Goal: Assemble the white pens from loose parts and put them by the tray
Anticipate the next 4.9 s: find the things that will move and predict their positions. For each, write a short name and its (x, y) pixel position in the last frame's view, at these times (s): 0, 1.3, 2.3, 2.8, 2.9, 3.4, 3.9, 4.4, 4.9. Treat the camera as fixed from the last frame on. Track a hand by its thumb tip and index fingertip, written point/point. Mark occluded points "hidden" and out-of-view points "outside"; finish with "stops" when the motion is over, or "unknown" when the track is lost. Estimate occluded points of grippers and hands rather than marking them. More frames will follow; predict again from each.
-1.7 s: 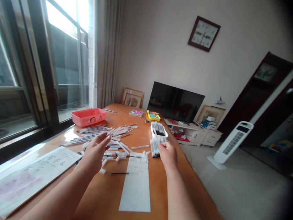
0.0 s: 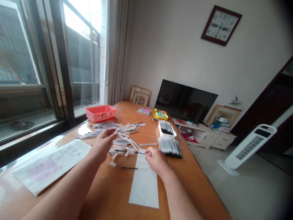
white pen barrel: hidden (133, 144) (124, 139) (124, 140) (125, 141) (129, 136) (134, 144) (139, 150) (139, 149)
thin pen refill: hidden hidden (140, 154) (140, 155) (141, 155) (142, 149) (155, 141) (155, 141) (153, 140)
left hand: (121, 132)/(117, 131) (130, 146)/(134, 139) (127, 140)/(127, 140) (128, 140)/(128, 141) (128, 141)/(128, 141) (131, 137)/(131, 140) (135, 144)/(136, 147) (139, 151)/(140, 155) (139, 151)/(140, 154)
right hand: (148, 155)/(147, 156) (145, 150)/(141, 148) (148, 157)/(144, 157) (146, 156)/(146, 156) (146, 156)/(146, 157) (147, 152)/(145, 151) (154, 142)/(155, 144) (156, 140)/(157, 141) (150, 143)/(148, 144)

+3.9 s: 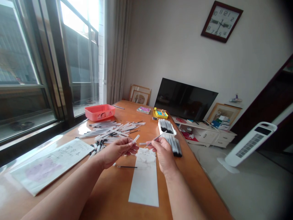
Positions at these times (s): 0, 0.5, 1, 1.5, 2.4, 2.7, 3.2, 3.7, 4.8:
white pen barrel: (133, 142) (138, 148) (138, 148) (136, 144) (125, 135) (122, 134) (118, 133) (113, 134) (112, 135)
left hand: (134, 142)/(136, 146) (138, 150)/(139, 154) (138, 150)/(139, 153) (135, 145)/(137, 149) (126, 137)/(127, 138) (123, 136)/(123, 136) (120, 128)/(122, 134) (116, 126)/(117, 136) (116, 127)/(118, 137)
right hand: (153, 141)/(154, 142) (156, 138)/(156, 139) (149, 141)/(147, 143) (152, 144)/(150, 143) (148, 156)/(144, 155) (145, 156)/(141, 154) (141, 152)/(139, 152) (132, 153)/(130, 154) (124, 150)/(125, 151)

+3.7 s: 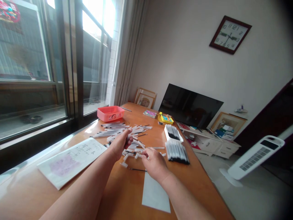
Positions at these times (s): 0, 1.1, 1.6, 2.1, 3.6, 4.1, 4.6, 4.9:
white pen barrel: (128, 136) (127, 137) (138, 145) (141, 147) (142, 148) (142, 147) (143, 149) (143, 150)
small pen tip: hidden (133, 151) (149, 147) (148, 147) (147, 148) (147, 147) (147, 149) (147, 150)
left hand: (132, 129)/(132, 138) (131, 129)/(132, 139) (142, 139)/(141, 152) (145, 141)/(140, 153) (145, 144)/(140, 153) (145, 141)/(140, 155) (148, 143)/(142, 155) (148, 142)/(142, 155)
right hand: (145, 156)/(142, 157) (136, 152)/(136, 153) (152, 146)/(151, 144) (151, 146)/(150, 145) (148, 149)/(149, 153) (154, 143)/(149, 147) (151, 146)/(149, 148) (151, 147)/(150, 148)

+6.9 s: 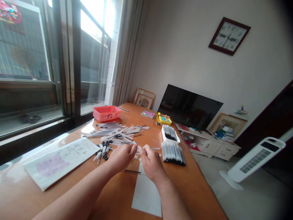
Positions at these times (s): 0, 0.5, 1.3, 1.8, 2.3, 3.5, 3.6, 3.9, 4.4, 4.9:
white pen barrel: (137, 148) (145, 149) (153, 143) (160, 141) (158, 142) (136, 145) stops
white pen cap: hidden hidden hidden hidden (141, 148) (131, 137) (131, 137) (132, 138) (133, 138) (130, 137)
left hand: (138, 145)/(132, 157) (142, 150)/(141, 155) (141, 152)/(143, 149) (142, 162)/(147, 164) (142, 148)/(142, 148) (132, 136)/(132, 132) (132, 136)/(132, 133) (133, 136)/(133, 133) (134, 136)/(134, 132) (132, 134)/(131, 131)
right hand: (141, 148)/(144, 156) (148, 144)/(150, 155) (162, 140)/(161, 147) (171, 139)/(168, 145) (173, 140)/(170, 148) unknown

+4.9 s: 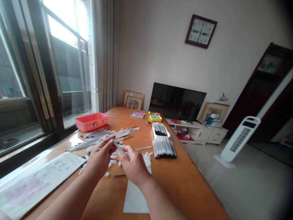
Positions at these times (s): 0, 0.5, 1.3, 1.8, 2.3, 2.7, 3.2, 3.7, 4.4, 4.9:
white pen barrel: (120, 149) (119, 147) (159, 144) (167, 147) (167, 146) (165, 145) hidden hidden hidden hidden
white pen barrel: hidden hidden hidden hidden hidden hidden hidden (129, 150) (118, 150) (110, 150)
left hand: (115, 140)/(115, 136) (111, 138)/(109, 136) (116, 141)/(113, 139) (114, 141)/(112, 139) (115, 141)/(113, 140) (114, 140)/(112, 139) (112, 139)/(111, 138) (111, 139)/(110, 138) (118, 143)/(119, 146) (112, 140)/(114, 141)
right hand: (121, 154)/(121, 148) (130, 154)/(129, 158) (160, 145)/(160, 148) (170, 145)/(170, 149) (168, 148)/(169, 151) (166, 145)/(165, 146) (141, 155)/(140, 156) (137, 156)/(137, 158) (127, 157)/(128, 159) (125, 176)/(125, 177)

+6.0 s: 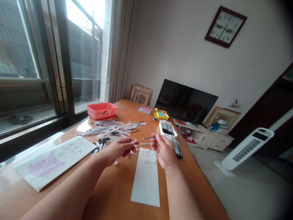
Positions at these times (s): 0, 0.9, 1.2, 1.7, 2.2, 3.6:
white pen barrel: (133, 143) (137, 147) (132, 140) (111, 129) (101, 129) (126, 138)
left hand: (137, 142)/(139, 145) (139, 146)/(142, 150) (134, 140)/(138, 142) (116, 124)/(118, 123) (106, 120)/(107, 120) (131, 136)/(131, 140)
right hand: (158, 135)/(153, 135) (153, 135)/(147, 138) (155, 136)/(151, 139) (146, 142)/(144, 142) (138, 147)/(136, 149) (142, 139)/(143, 138)

